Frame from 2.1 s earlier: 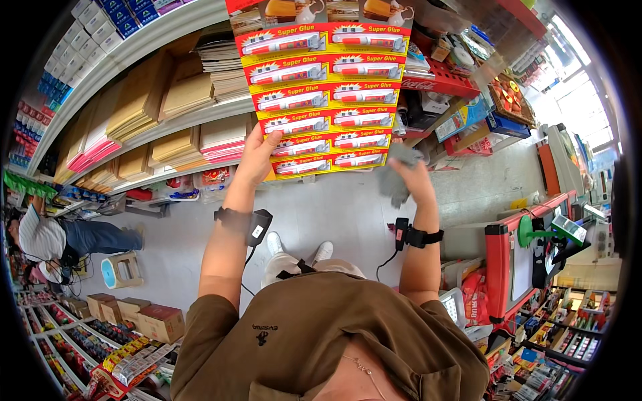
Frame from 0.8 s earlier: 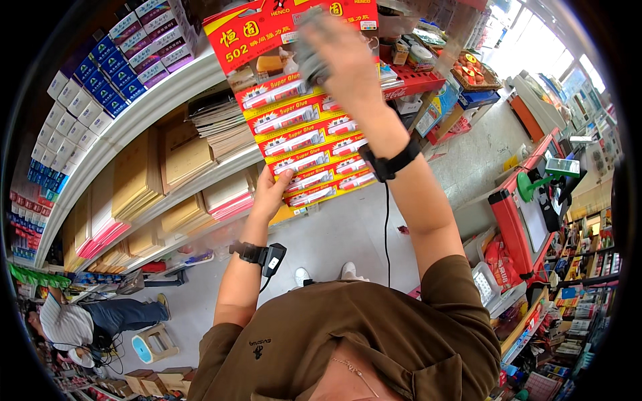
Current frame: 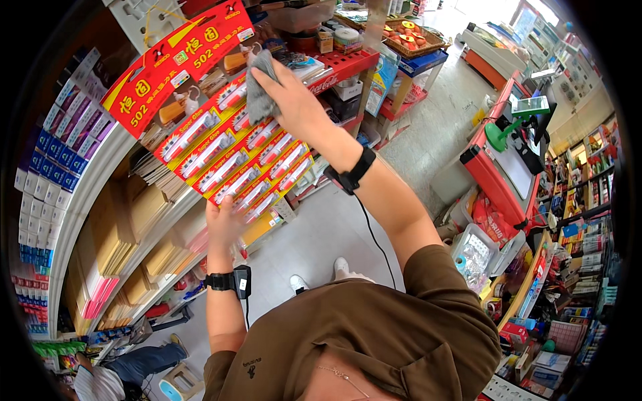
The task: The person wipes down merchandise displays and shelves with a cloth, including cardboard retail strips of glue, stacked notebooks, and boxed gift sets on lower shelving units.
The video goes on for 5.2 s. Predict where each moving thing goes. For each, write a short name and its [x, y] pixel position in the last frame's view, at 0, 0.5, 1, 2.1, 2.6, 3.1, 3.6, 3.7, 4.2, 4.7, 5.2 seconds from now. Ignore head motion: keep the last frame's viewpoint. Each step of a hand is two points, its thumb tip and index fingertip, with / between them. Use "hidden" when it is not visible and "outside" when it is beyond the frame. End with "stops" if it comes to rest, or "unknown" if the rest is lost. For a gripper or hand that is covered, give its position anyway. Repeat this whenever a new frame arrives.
gray cleaning cloth: [261, 90] [322, 170] [290, 157] [275, 210] [357, 151] [355, 167] [319, 221] [314, 223] [328, 207] [325, 213] [304, 145]
red and yellow super glue card: [216, 125] [225, 132] [235, 128] [243, 122] [250, 125] [252, 120] [260, 118] [259, 116] [262, 112] [266, 113] [207, 134]
red and yellow super glue card: hidden hidden hidden hidden hidden hidden [181, 162] [181, 162] [181, 162] [181, 162] [205, 124]
left hand: [227, 196]/[227, 182] [221, 197]/[218, 184] [226, 202]/[235, 188] [242, 198]/[246, 189] [243, 196]/[248, 185] [265, 206]/[260, 194] [275, 201]/[271, 186] [276, 200]/[273, 186] [275, 196]/[272, 183] [247, 188]/[243, 174] [178, 204]/[179, 188]
right hand: [277, 104]/[255, 72] [331, 169]/[314, 160] [303, 167]/[285, 147] [286, 206]/[268, 204] [343, 148]/[334, 144] [339, 160]/[337, 147] [311, 206]/[300, 194] [304, 204]/[295, 195] [324, 184]/[317, 175] [316, 195]/[313, 184] [291, 142]/[301, 121]

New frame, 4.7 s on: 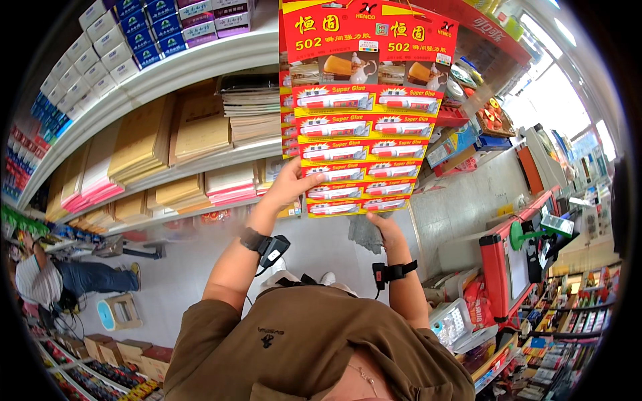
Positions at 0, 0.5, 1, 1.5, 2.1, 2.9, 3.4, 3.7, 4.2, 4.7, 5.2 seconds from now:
gray cleaning cloth: [365, 232] [383, 165] [393, 185] [538, 162] [582, 126] [467, 142] [402, 163] [398, 166] [378, 75] [407, 69] [392, 44]
red and yellow super glue card: [369, 118] [313, 103] [341, 110] [309, 91] [254, 80] [300, 94] hidden hidden hidden hidden hidden
red and yellow super glue card: [287, 110] [354, 96] [423, 90] [480, 91] [507, 79] [404, 105] [364, 103] [362, 93] [342, 83] [346, 84] [349, 92]
left hand: [323, 175]/[322, 159] [245, 151]/[250, 136] [269, 158]/[279, 146] [235, 139]/[239, 126] [177, 143]/[176, 126] [266, 147]/[264, 138] [288, 148]/[283, 136] [312, 157]/[306, 143] [316, 153]/[315, 145] [309, 151]/[309, 141] [301, 149]/[301, 141]
right hand: [368, 213]/[366, 201] [375, 156]/[389, 142] [387, 150]/[392, 139] [535, 152]/[541, 153] [578, 115]/[582, 117] [462, 137]/[457, 132] [400, 151]/[398, 146] [399, 151]/[400, 149] [369, 69]/[390, 53] [394, 69]/[417, 48] [385, 61]/[399, 25]

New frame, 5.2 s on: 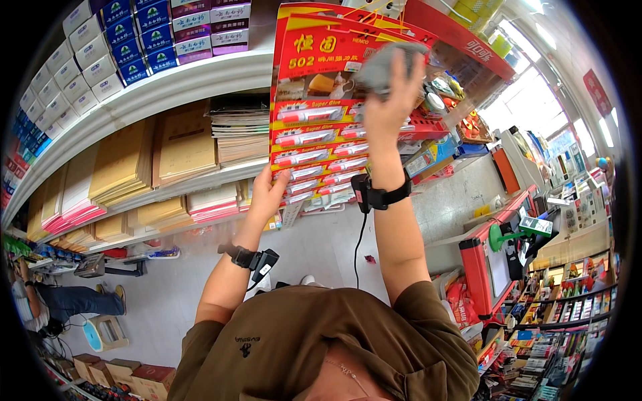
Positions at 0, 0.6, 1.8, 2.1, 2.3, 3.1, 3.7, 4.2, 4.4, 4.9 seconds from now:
gray cleaning cloth: [386, 68] [344, 105] [323, 201] [228, 215] [209, 230] [238, 299] [215, 301] [202, 289] [204, 293] [222, 311]
red and yellow super glue card: [339, 115] [336, 104] [325, 129] stops
left hand: [287, 171]/[287, 162] [291, 169]/[289, 158] [145, 175]/[142, 167] [111, 187]/[106, 173] [104, 188]/[105, 175] [98, 188]/[100, 178] [91, 189]/[95, 190] [106, 203]/[108, 190] [107, 195]/[111, 183] [137, 230]/[138, 220]
right hand: [376, 85]/[395, 50] [350, 129]/[331, 99] [321, 191]/[327, 187] [223, 202]/[237, 206] [203, 219]/[216, 222] [237, 290]/[243, 293] [209, 294]/[220, 296] [196, 282]/[208, 284] [199, 286]/[211, 289] [217, 305]/[229, 308]

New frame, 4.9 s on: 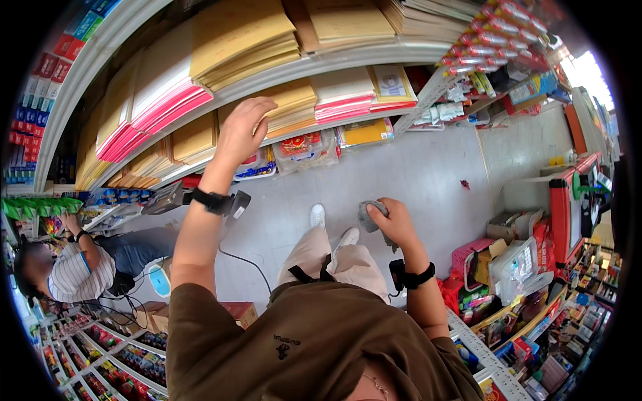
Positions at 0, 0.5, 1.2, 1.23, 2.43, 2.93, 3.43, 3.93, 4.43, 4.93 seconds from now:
gray cleaning cloth: [372, 217] [363, 260] [339, 283] [339, 282] [363, 259] [350, 272] [371, 252] [402, 235] [435, 152] [487, 100]
small yellow math notebook: [284, 98] [276, 88] [280, 96] [281, 95] [290, 145] [317, 182] [331, 169] [283, 114] [269, 111] [310, 97]
left hand: [261, 118]/[267, 102] [253, 118]/[259, 110] [251, 106]/[251, 105] [250, 106]/[251, 105] [264, 180]/[266, 165] [281, 213]/[286, 195] [298, 202]/[302, 186] [265, 141]/[264, 131] [253, 118]/[241, 115] [329, 113]/[309, 89]
right hand: [369, 208]/[378, 213] [365, 254]/[368, 261] [341, 279]/[344, 282] [341, 278]/[344, 282] [363, 249]/[361, 246] [344, 249]/[340, 237] [372, 224]/[364, 225] [405, 206]/[395, 211] [452, 145]/[443, 138] [499, 100]/[494, 92]

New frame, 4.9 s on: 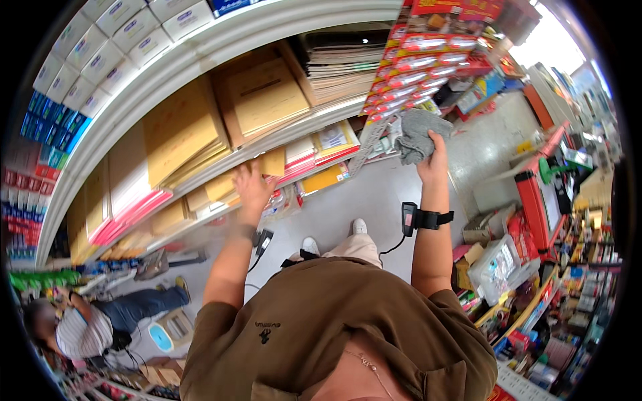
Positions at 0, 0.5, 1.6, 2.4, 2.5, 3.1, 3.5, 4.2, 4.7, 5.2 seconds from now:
gray cleaning cloth: [419, 135] [426, 126] [410, 151] [447, 104] [435, 102] [404, 105] [444, 93] [425, 110] [437, 123] [436, 131]
red and yellow super glue card: [429, 52] [429, 52] [429, 52] [413, 51] [414, 49] [400, 51] [398, 50] [388, 50] [388, 49] [390, 43]
small yellow math notebook: [256, 170] [244, 177] [241, 176] stops
left hand: [276, 180]/[255, 161] [273, 174]/[268, 162] [222, 194]/[226, 175] [373, 127]/[357, 116] [374, 125]/[357, 116] [369, 128]/[367, 121] [367, 131]/[364, 127] [366, 135]/[365, 131] [365, 134]/[363, 130] [358, 133]/[358, 128]
right hand: [431, 133]/[426, 124] [433, 117]/[426, 112] [420, 145]/[415, 136] [444, 108]/[451, 95] [433, 107]/[440, 89] [412, 122]/[407, 103] [440, 107]/[441, 88] [420, 130]/[422, 109] [429, 141]/[431, 125] [423, 148]/[432, 131]

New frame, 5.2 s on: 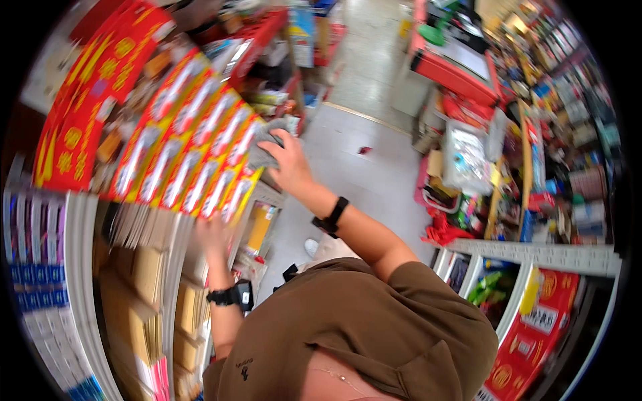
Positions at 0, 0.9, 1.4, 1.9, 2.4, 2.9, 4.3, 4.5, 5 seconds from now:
gray cleaning cloth: [266, 144] [242, 198] [300, 156] [472, 198] [495, 245] [512, 264] [522, 249] [479, 237] [467, 202]
red and yellow super glue card: [160, 125] [151, 131] [140, 139] [140, 139] hidden hidden hidden hidden hidden
left hand: [217, 212]/[216, 205] [206, 206]/[206, 201] [206, 204]/[218, 194] [327, 165]/[327, 156] [438, 165]/[438, 157] [477, 181]/[479, 176] [511, 230]/[505, 232] [514, 170]/[513, 174] [501, 132]/[509, 142]
right hand: [270, 170]/[260, 151] [248, 199]/[241, 185] [310, 171]/[305, 155] [473, 196]/[478, 185] [501, 242]/[504, 235] [516, 265]/[519, 264] [530, 245]/[526, 248] [484, 218]/[479, 215] [477, 168]/[458, 182]

